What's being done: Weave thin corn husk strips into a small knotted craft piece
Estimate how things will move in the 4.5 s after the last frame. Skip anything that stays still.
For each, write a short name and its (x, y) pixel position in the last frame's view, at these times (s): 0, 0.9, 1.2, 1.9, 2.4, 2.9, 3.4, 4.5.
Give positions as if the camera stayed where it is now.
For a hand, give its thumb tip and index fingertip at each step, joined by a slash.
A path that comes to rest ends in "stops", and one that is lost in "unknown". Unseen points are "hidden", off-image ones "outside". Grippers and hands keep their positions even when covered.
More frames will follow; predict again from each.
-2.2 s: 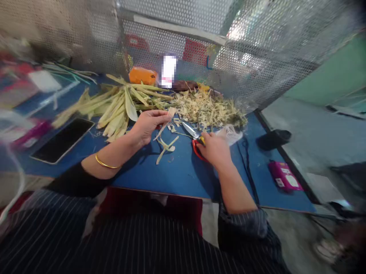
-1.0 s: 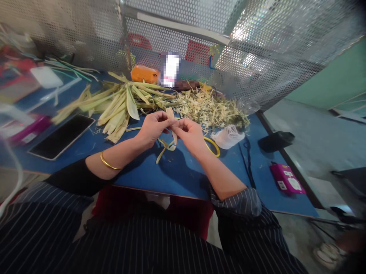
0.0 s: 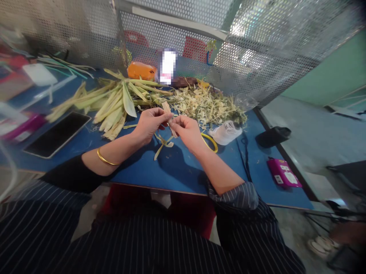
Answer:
pale corn husk strip: (169, 118) (169, 118) (169, 117) (168, 110) (166, 105) (172, 104) (176, 103) (181, 104)
left hand: (174, 115)/(168, 120) (174, 116)/(168, 120) (173, 116)/(168, 119) (176, 118)/(170, 120) (174, 115)/(168, 118) (176, 120)/(170, 120) (176, 119)/(173, 119) (180, 121)/(175, 120)
right hand: (169, 123)/(172, 127) (168, 122)/(172, 128) (168, 122)/(172, 128) (169, 123)/(175, 121) (171, 127)/(169, 128) (173, 124)/(172, 127) (176, 122)/(177, 125) (175, 121)/(179, 122)

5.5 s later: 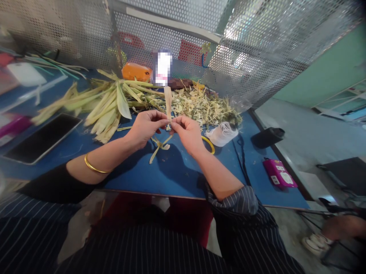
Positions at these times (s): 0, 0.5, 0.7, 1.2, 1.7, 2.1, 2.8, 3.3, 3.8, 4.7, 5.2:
pale corn husk strip: (168, 105) (166, 105) (165, 104) (169, 106) (172, 103) (173, 104) (177, 101) (175, 102) (170, 102) (171, 105) (176, 110)
right hand: (171, 123)/(171, 125) (171, 123)/(172, 126) (172, 124)/(171, 123) (172, 125)/(171, 126) (175, 121)/(175, 126) (173, 121)/(174, 125) (174, 119)/(175, 124) (172, 120)/(173, 124) (172, 121)/(172, 124) (174, 121)/(173, 125) (175, 123)/(179, 120)

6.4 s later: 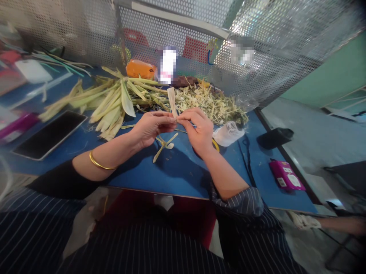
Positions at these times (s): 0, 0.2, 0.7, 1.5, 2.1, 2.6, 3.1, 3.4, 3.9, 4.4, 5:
pale corn husk strip: (173, 103) (176, 104) (179, 108) (181, 110) (183, 111) (176, 103) (177, 109) (175, 109) (179, 109) (179, 116) (174, 109)

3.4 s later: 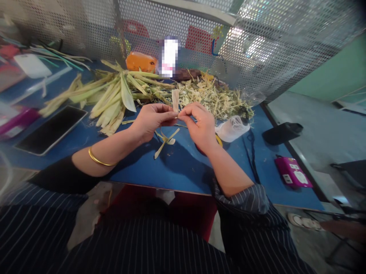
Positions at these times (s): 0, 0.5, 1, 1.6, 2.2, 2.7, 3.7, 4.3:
pale corn husk strip: (176, 102) (180, 102) (180, 110) (175, 103) (178, 105) (178, 105) (181, 106) (183, 112)
left hand: (180, 113)/(175, 114) (182, 116)/(177, 114) (176, 119)/(176, 115) (178, 115)/(176, 114) (180, 114)/(179, 114) (181, 114)/(181, 114) (184, 116)/(177, 118) (182, 120)/(178, 122)
right hand: (182, 115)/(181, 119) (181, 115)/(182, 113) (179, 117)/(180, 119) (181, 116)/(177, 117) (182, 114)/(181, 117) (182, 112)/(182, 111) (177, 115)/(180, 115) (178, 114)/(185, 119)

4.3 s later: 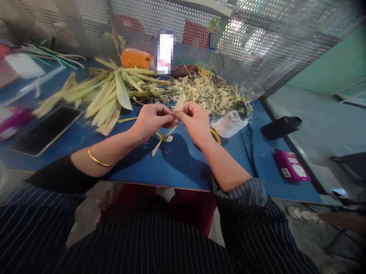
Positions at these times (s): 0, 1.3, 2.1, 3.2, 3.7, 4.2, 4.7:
pale corn husk strip: (178, 108) (172, 105) (174, 104) (175, 104) (176, 107) (177, 113) (172, 105)
left hand: (178, 117)/(175, 118) (173, 113)/(170, 114) (175, 111)/(173, 111) (174, 109)/(173, 110) (176, 110)/(174, 111) (176, 114)/(176, 115) (173, 108)/(170, 111)
right hand: (174, 111)/(181, 116) (176, 114)/(170, 116) (176, 113)/(177, 115) (177, 111)/(178, 112) (177, 112)/(180, 104) (179, 109)/(178, 112) (176, 113)/(174, 111)

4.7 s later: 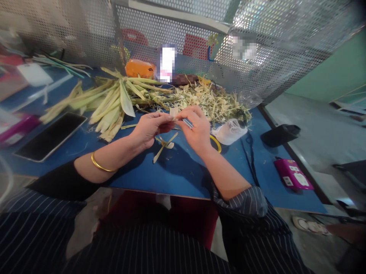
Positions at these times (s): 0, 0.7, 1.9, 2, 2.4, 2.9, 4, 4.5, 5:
right hand: (178, 121)/(176, 119) (179, 118)/(177, 121) (181, 117)/(182, 114) (178, 120)/(177, 118) (180, 118)/(176, 120) (180, 118)/(178, 120) (178, 121)/(175, 121) (178, 119)/(176, 121) (177, 118)/(174, 119)

